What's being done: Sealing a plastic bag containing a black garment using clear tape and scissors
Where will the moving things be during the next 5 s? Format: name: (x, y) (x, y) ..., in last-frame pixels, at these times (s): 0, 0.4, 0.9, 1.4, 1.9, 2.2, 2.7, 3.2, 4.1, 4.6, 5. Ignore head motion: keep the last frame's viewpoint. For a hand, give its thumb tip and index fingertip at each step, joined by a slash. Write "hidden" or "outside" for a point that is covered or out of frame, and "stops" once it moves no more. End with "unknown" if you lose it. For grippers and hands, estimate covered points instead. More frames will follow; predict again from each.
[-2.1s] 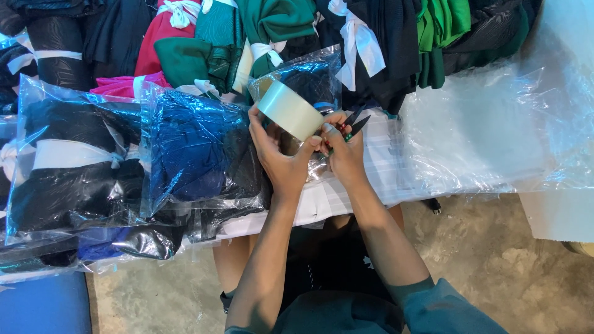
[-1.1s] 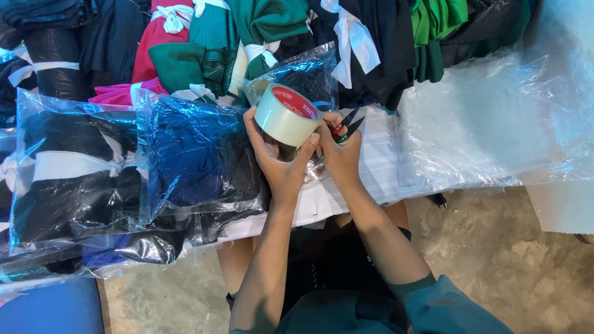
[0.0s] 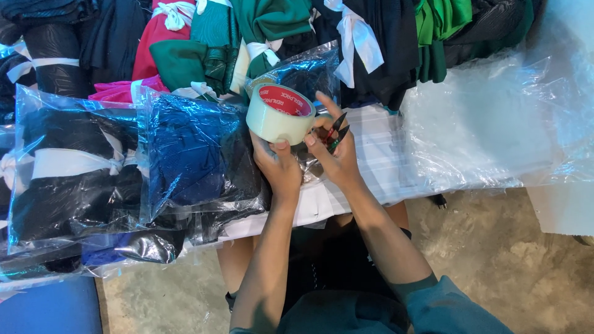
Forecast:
left hand: (284, 138)/(259, 113) (293, 136)/(264, 111) (300, 136)/(258, 108) (297, 133)/(259, 106) (297, 133)/(258, 107) (296, 130)/(258, 106) (294, 131)/(256, 106) (300, 133)/(258, 107) (297, 132)/(258, 106) stops
right hand: (305, 134)/(320, 97) (305, 137)/(313, 93) (312, 136)/(308, 113) (309, 136)/(311, 119) (311, 135)/(312, 117) (311, 136)/(317, 117) (309, 135)/(314, 112) (308, 134)/(309, 113) stops

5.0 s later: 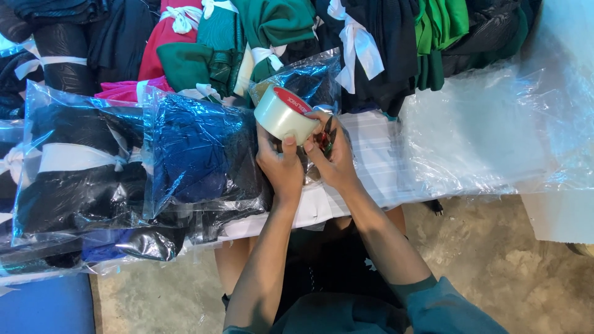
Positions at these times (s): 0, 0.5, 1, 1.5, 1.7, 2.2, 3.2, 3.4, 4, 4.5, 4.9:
red and green thread scissors: (326, 137) (324, 136) (325, 135) (328, 136) (336, 135) (337, 134) (341, 137) (340, 137) (337, 134) (333, 142) (345, 137)
left hand: (296, 131)/(260, 109) (297, 129)/(262, 107) (295, 130)/(261, 107) (299, 133)/(263, 109) (296, 127)/(254, 109) (315, 134)/(252, 110) (301, 134)/(251, 107) (309, 132)/(254, 109) (310, 137)/(252, 109) (295, 136)/(256, 106) (303, 134)/(253, 106)
right hand: (304, 140)/(307, 115) (308, 136)/(307, 116) (307, 135)/(308, 119) (311, 130)/(309, 114) (313, 129)/(314, 115) (314, 126)/(313, 121) (318, 130)/(312, 127) (315, 129)/(312, 123) (318, 126)/(314, 128) (318, 132)/(311, 137) (329, 124)/(318, 123)

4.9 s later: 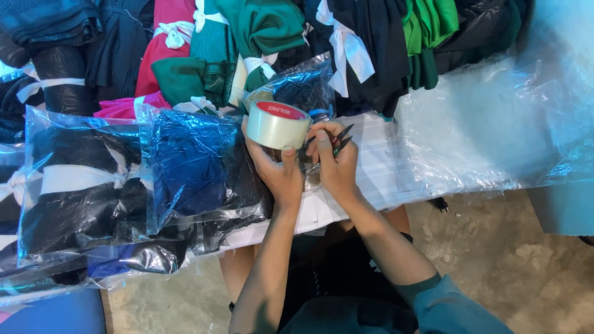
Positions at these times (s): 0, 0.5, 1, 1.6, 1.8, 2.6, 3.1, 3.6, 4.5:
roll of clear tape with red core: (278, 124) (281, 125) (279, 128) (279, 126) (278, 126) (272, 129) (267, 132) (259, 126) (255, 124)
red and green thread scissors: (339, 142) (334, 139) (332, 137) (325, 141) (324, 139) (323, 141) (333, 139) (321, 131) (305, 133)
left hand: (295, 143)/(246, 117) (301, 144)/(244, 118) (295, 147)/(245, 122) (298, 148)/(241, 120) (293, 151)/(242, 119) (280, 151)/(244, 128) (254, 158)/(259, 138) (259, 143)/(243, 126) (250, 151)/(235, 137)
right hand: (322, 130)/(312, 130) (316, 128)/(312, 128) (320, 129)/(312, 131) (311, 134)/(308, 135) (314, 134)/(308, 139) (305, 138)/(305, 137) (315, 133)/(314, 131) (326, 137)/(307, 117) (306, 141)/(300, 124)

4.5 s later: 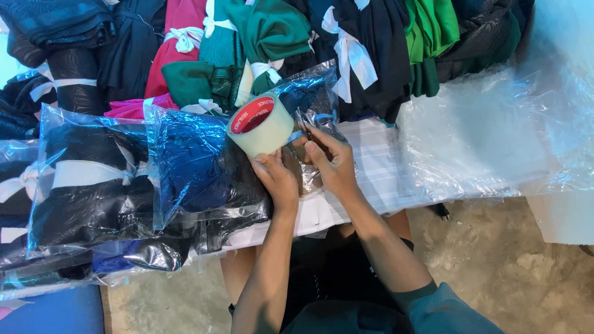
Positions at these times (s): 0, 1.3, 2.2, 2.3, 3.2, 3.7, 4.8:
roll of clear tape with red core: (261, 125) (268, 125) (274, 124) (274, 123) (274, 118) (273, 118) (291, 112)
red and green thread scissors: (310, 135) (308, 136) (314, 139) (314, 139) (315, 132) (322, 137) (329, 124)
left hand: (256, 151)/(241, 138) (265, 146)/(245, 128) (273, 144)/(257, 125) (272, 145)/(259, 124) (289, 134)/(245, 123) (288, 136)/(246, 124) (304, 134)/(260, 115)
right hand: (310, 143)/(305, 127) (308, 144)/(304, 127) (310, 142)/(308, 127) (310, 141)/(308, 126) (312, 143)/(337, 108) (317, 142)/(337, 106) (318, 118)/(326, 75)

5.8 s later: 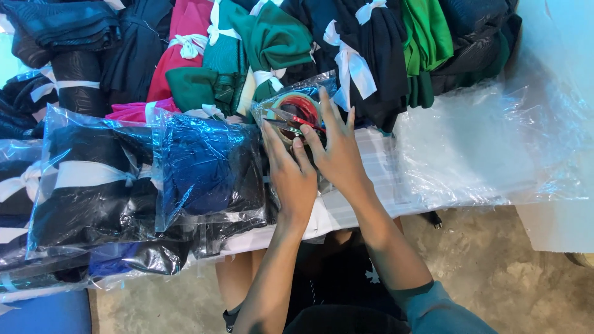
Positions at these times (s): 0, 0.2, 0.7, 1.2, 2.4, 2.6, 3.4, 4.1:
roll of clear tape with red core: (295, 116) (297, 117) (378, 114) (403, 135) (386, 145) stops
red and green thread scissors: (291, 123) (294, 124) (370, 119) (391, 139) (389, 149) stops
left hand: (296, 140)/(264, 121) (295, 141)/(253, 116) (373, 137)/(337, 102) (390, 148)/(371, 101) (305, 161)/(299, 143) (310, 172)/(308, 160) (307, 173)/(306, 163) (302, 153)/(304, 156)
right hand: (302, 126)/(320, 89) (299, 124)/(318, 83) (380, 125)/(421, 82) (400, 146)/(426, 117) (308, 144)/(300, 124) (315, 128)/(305, 117) (318, 143)/(312, 137) (315, 145)/(312, 142)

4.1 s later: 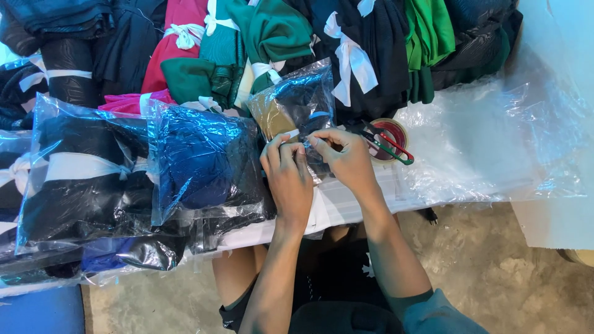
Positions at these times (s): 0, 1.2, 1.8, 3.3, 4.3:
left hand: (301, 148)/(302, 151) (302, 142)/(300, 147) (301, 143)/(296, 158) (299, 145)/(278, 128) (303, 141)/(279, 121)
right hand: (314, 139)/(310, 136) (310, 139)/(307, 138) (312, 142)/(310, 140) (310, 136)/(311, 115) (333, 144)/(332, 124)

